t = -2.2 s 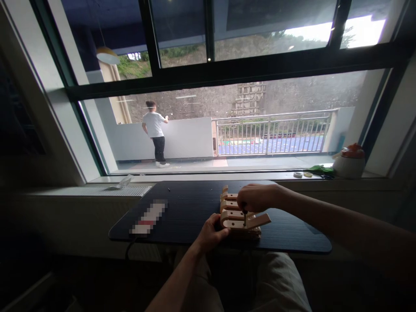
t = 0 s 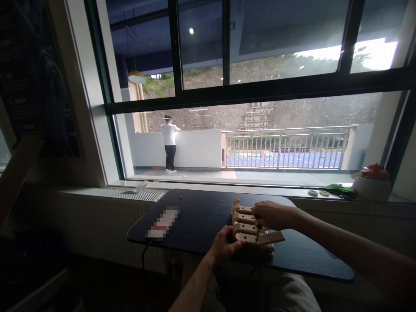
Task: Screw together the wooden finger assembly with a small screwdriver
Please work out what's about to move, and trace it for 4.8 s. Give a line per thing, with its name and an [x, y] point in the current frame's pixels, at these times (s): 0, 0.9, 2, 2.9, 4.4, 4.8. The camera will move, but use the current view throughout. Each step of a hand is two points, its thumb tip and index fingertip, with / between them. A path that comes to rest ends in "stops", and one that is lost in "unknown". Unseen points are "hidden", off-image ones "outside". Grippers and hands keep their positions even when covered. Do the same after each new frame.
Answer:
right hand: [259, 221]/[258, 223] [269, 226]/[260, 221] [258, 221]/[257, 221] [263, 226]/[256, 222] [258, 222]/[259, 219] [252, 217]/[258, 220]

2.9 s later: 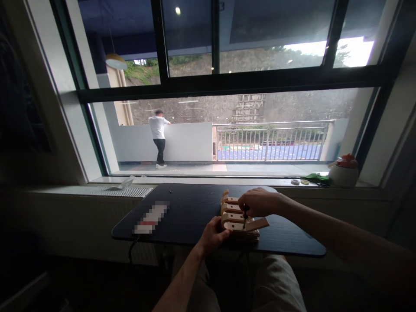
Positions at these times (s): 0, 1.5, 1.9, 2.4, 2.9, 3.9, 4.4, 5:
right hand: [249, 215]/[243, 212] [245, 212]/[246, 209] [240, 207]/[245, 210] [243, 209]/[248, 212] [244, 208]/[248, 211] [246, 212]/[253, 215] [239, 209]/[244, 211] [242, 208]/[248, 208]

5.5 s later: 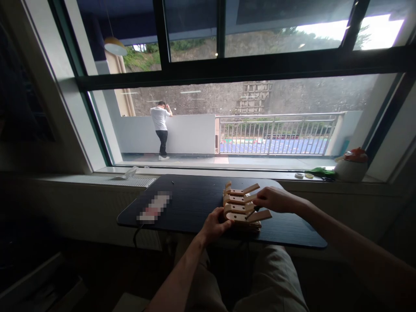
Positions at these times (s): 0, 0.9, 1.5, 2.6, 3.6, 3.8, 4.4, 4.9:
small black screwdriver: [254, 201] [264, 204] [278, 192] [274, 200] stops
left hand: [233, 221]/[232, 214] [234, 220]/[232, 215] [171, 180]/[172, 182] [218, 174]/[220, 171] [241, 212]/[248, 211] [241, 214]/[243, 213] [241, 214]/[242, 214] [237, 213]/[241, 215]
right hand: [254, 201]/[263, 208] [267, 200]/[265, 208] [281, 191]/[282, 193] [278, 199]/[277, 201] stops

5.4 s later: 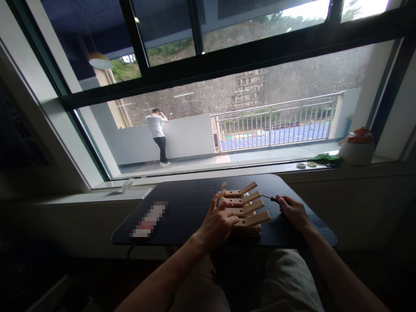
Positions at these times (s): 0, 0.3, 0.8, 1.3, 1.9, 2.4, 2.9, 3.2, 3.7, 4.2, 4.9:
small black screwdriver: [273, 199] [279, 193] [253, 216] [251, 208] [248, 227] [254, 226] [245, 230] [246, 233] [250, 237] [252, 237] [261, 230]
left hand: [235, 221]/[239, 223] [233, 221]/[240, 217] [224, 222]/[214, 206] [229, 226]/[222, 213] [229, 227]/[224, 216] [230, 222]/[224, 218] [229, 221]/[228, 220] [230, 221]/[229, 218] [233, 221]/[233, 219] [236, 221]/[236, 219] [234, 221]/[237, 210]
right hand: [277, 196]/[276, 201] [285, 191]/[283, 194] [258, 213]/[261, 218] [256, 212]/[252, 209] [255, 235]/[250, 227] [260, 233]/[257, 226] [250, 235]/[247, 230] [253, 239]/[250, 234] [257, 244]/[252, 239] [257, 244]/[253, 240] [263, 236]/[260, 233]

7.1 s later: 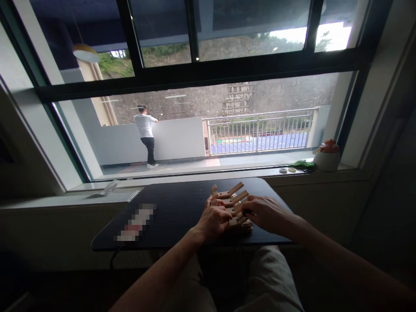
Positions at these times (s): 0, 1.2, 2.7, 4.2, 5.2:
small black screwdriver: [245, 211] [232, 208] [223, 210] [224, 204] [223, 205]
left hand: [230, 222]/[235, 223] [228, 221]/[235, 212] [224, 227]/[222, 220] stops
right hand: [248, 212]/[244, 215] [236, 211]/[228, 215] [220, 208]/[225, 205] [225, 206]/[223, 200] [225, 207]/[221, 202]

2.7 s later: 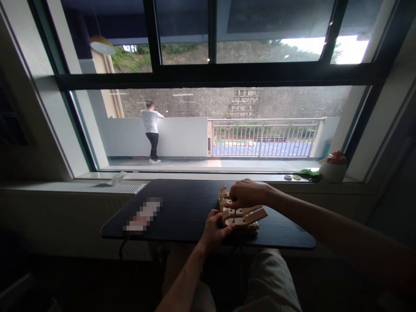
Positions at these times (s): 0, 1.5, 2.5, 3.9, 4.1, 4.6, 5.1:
right hand: [233, 207]/[236, 205] [237, 206]/[234, 200] [237, 206]/[232, 202] [241, 205]/[236, 207] [241, 206]/[235, 208] [238, 205]/[233, 208] [237, 203]/[231, 203]

